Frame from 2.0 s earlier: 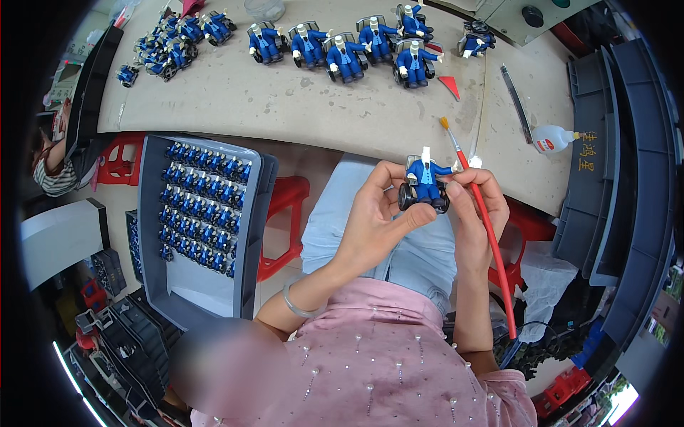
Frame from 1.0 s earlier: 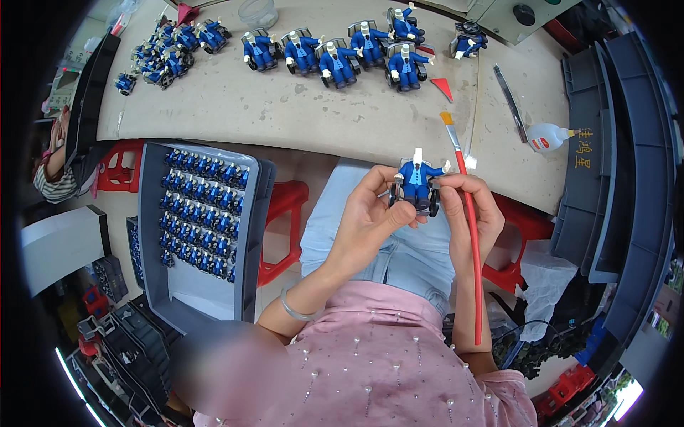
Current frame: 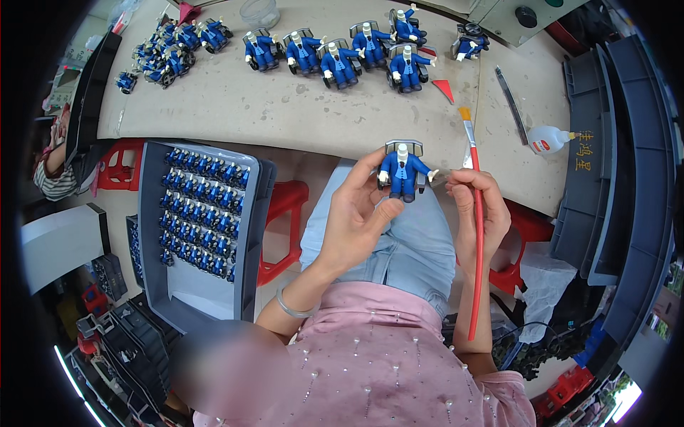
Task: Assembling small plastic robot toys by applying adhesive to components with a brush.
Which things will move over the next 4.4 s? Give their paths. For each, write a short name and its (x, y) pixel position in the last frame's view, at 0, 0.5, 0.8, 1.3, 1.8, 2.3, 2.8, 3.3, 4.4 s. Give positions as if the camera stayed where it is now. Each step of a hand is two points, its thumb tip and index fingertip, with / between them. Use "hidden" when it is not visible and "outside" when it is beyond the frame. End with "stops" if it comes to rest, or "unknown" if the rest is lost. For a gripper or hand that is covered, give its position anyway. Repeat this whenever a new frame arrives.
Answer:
red-handled brush: (479, 219) (480, 221) (526, 207) (529, 206) (533, 206) (467, 215) (451, 205) (449, 216) (452, 218)
blue wheelchair toy figure: (403, 172) (401, 176) (397, 180) (389, 181) (394, 175) (403, 178) (408, 180) (409, 184) (404, 180)
left hand: (407, 202)/(390, 148) (382, 194)/(409, 156) (372, 191)/(411, 155) (364, 178)/(418, 170) (370, 178)/(421, 163) (368, 188)/(417, 175) (379, 191)/(420, 183) (380, 195)/(419, 179) (371, 203)/(415, 183)
right hand: (454, 185)/(456, 178) (461, 186)/(458, 173) (516, 205)/(488, 171) (524, 217)/(476, 198) (533, 202)/(496, 178) (411, 221)/(445, 197) (402, 210)/(431, 183) (406, 208)/(439, 188) (391, 210)/(449, 186)

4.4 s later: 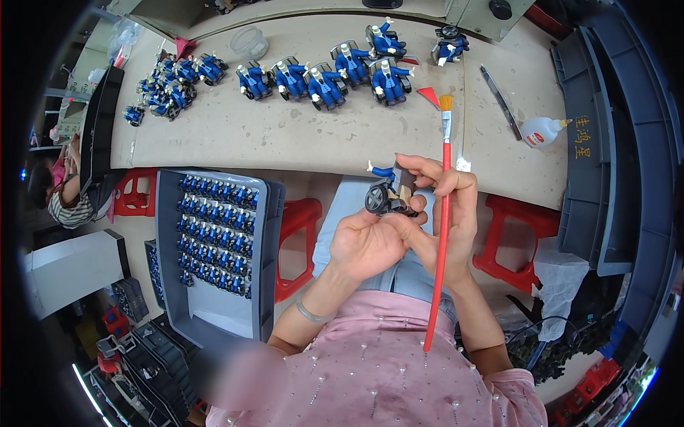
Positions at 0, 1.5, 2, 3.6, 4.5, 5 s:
red-handled brush: (444, 222) (520, 184) (534, 157) (495, 102) (487, 260) (498, 253)
blue wheelchair toy figure: (391, 190) (226, 221) (198, 300) (193, 284) stops
blue wheelchair toy figure: (450, 47) (450, 47) (450, 47) (450, 47) (448, 183) (412, 198)
left hand: (366, 215)/(407, 192) (244, 234)/(226, 200) (201, 301)/(203, 296) (185, 291)/(191, 299) (426, 202)/(432, 188) (417, 230)/(404, 176)
right hand: (386, 220)/(436, 191) (489, 137)/(495, 122) (499, 108)/(503, 97) (464, 66)/(490, 53) (436, 204)/(478, 183) (458, 205)/(466, 212)

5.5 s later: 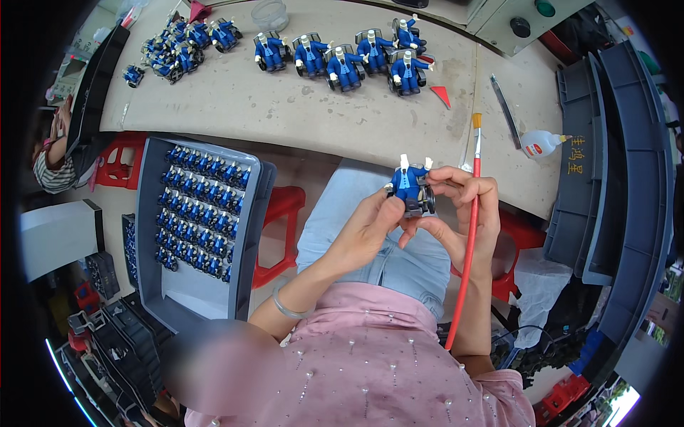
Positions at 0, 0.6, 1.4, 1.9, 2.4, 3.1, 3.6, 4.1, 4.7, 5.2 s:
red-handled brush: (472, 230) (467, 226) (471, 225) (466, 228) (466, 229) (460, 222) (462, 223) (465, 224) (463, 228) (463, 221)
blue wheelchair toy figure: (410, 187) (417, 190) (406, 175) (409, 172) (411, 171) (411, 168) (419, 177) (419, 178) (421, 180) (418, 173)
left hand: (397, 197)/(421, 210) (417, 199)/(418, 213) (409, 206)/(392, 160) (414, 209)/(399, 165) (415, 208)/(399, 165) (414, 199)/(398, 171) (413, 191)/(407, 182) (415, 184)/(412, 186) (422, 193)/(401, 195) (414, 191)/(399, 185)
right hand: (419, 222)/(460, 197) (415, 229)/(459, 196) (425, 203)/(468, 197) (424, 199)/(463, 192) (425, 200)/(463, 192) (409, 208)/(457, 188) (405, 211)/(457, 192) (409, 210)/(461, 193) stops

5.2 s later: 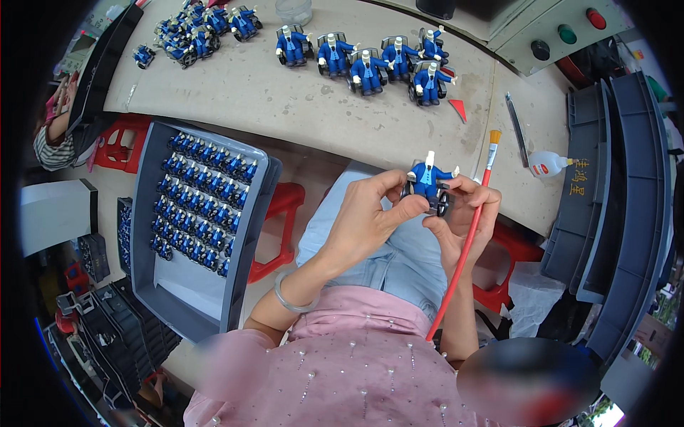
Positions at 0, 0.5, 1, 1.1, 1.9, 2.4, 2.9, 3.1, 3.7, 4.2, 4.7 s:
red-handled brush: (470, 235) (554, 248) (595, 204) (530, 175) (506, 139) stops
blue wheelchair toy figure: (427, 184) (453, 136) (432, 110) (438, 113) (434, 113) (424, 114) (425, 114) (427, 112) (432, 118) (445, 111) (451, 101)
bunch of blue wheelchair toys: hidden hidden (658, 171) (658, 171) (658, 171) (658, 171) (655, 156) (653, 157) hidden (657, 103) (474, 71)
blue wheelchair toy figure: hidden hidden hidden hidden hidden hidden hidden hidden hidden (641, 205) (509, 143)
left hand: (427, 203)/(410, 195) (445, 161)/(447, 117) (419, 134)/(419, 94) (419, 135)/(422, 95) (411, 136)/(418, 99) (410, 139)/(408, 99) (411, 139)/(410, 98) (411, 139)/(409, 99) (418, 140)/(417, 103) (433, 132)/(437, 93) (430, 134)/(432, 98)
right hand: (422, 225)/(470, 200) (542, 227)/(556, 218) (569, 212)/(549, 243) (516, 160)/(520, 187) (657, 168)/(667, 182) (641, 136)/(650, 153) (640, 145)/(641, 149) (640, 147)/(640, 150) unknown

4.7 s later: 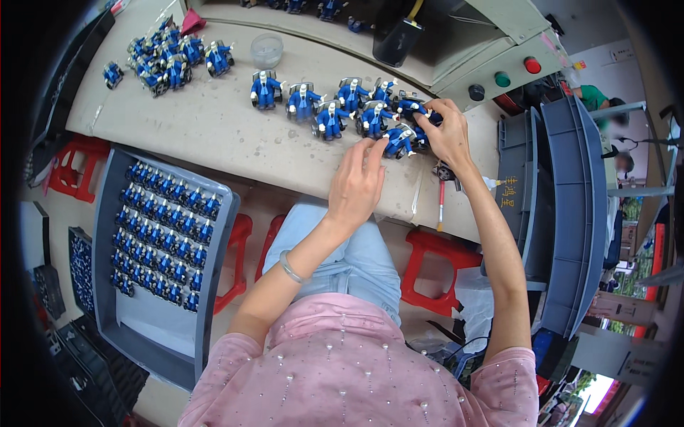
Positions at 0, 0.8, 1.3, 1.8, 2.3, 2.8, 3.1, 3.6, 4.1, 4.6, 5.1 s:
red-handled brush: (441, 188) (441, 188) (448, 163) (487, 199) (497, 208) (492, 206) (493, 208) (501, 223) (487, 236) (463, 220) (438, 225)
blue wheelchair toy figure: (446, 171) (451, 184) (396, 176) (392, 175) (394, 177) (399, 179) (400, 180) (397, 184) (397, 182) (396, 185) (368, 159)
left hand: (380, 169)/(384, 140) (386, 196)/(388, 156) (401, 204)/(389, 155) (401, 207)/(384, 155) (405, 198)/(388, 160) (414, 208)/(395, 162) (413, 210)/(396, 163) (397, 213)/(394, 165) (401, 213)/(397, 163) (390, 209)/(395, 165) (348, 178)/(351, 142)
right hand: (422, 115)/(428, 109) (436, 196)/(460, 164) (445, 183)/(459, 166) (480, 219)/(479, 210) (492, 204)/(489, 197) (484, 202)/(480, 197) (484, 203)/(479, 198) (492, 217)/(493, 209) (459, 217)/(467, 211) (457, 210)/(459, 195) (440, 202)/(442, 195)

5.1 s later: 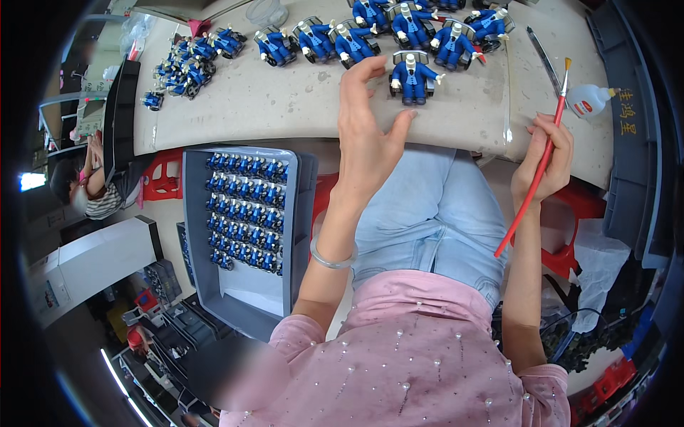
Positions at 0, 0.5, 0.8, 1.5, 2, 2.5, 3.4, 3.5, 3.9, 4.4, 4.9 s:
red-handled brush: (543, 162) (529, 156) (528, 155) (530, 156) (531, 155) (529, 154) (525, 155) (525, 155) (527, 154) (593, 208) (532, 195)
blue wheelchair toy figure: (411, 78) (411, 78) (411, 78) (411, 78) (411, 78) (416, 79) (430, 124) (429, 125) (429, 130) (445, 136) (456, 155)
left hand: (406, 112)/(385, 64) (391, 124)/(359, 94) (390, 123)/(362, 95) (394, 125)/(364, 97) (416, 116)/(376, 68) (427, 107)/(395, 57) (420, 149)/(427, 98) (419, 151)/(427, 98) (413, 159)/(437, 104) (412, 160)/(455, 119) (468, 186)/(443, 121)
right hand: (539, 128)/(541, 118) (525, 128)/(526, 120) (524, 129)/(526, 119) (526, 130)/(526, 119) (526, 130)/(526, 118) (524, 131)/(524, 119) (523, 133)/(523, 121) (522, 133)/(523, 121) (525, 134)/(526, 120) (582, 213)/(546, 166) (479, 182)/(501, 152)

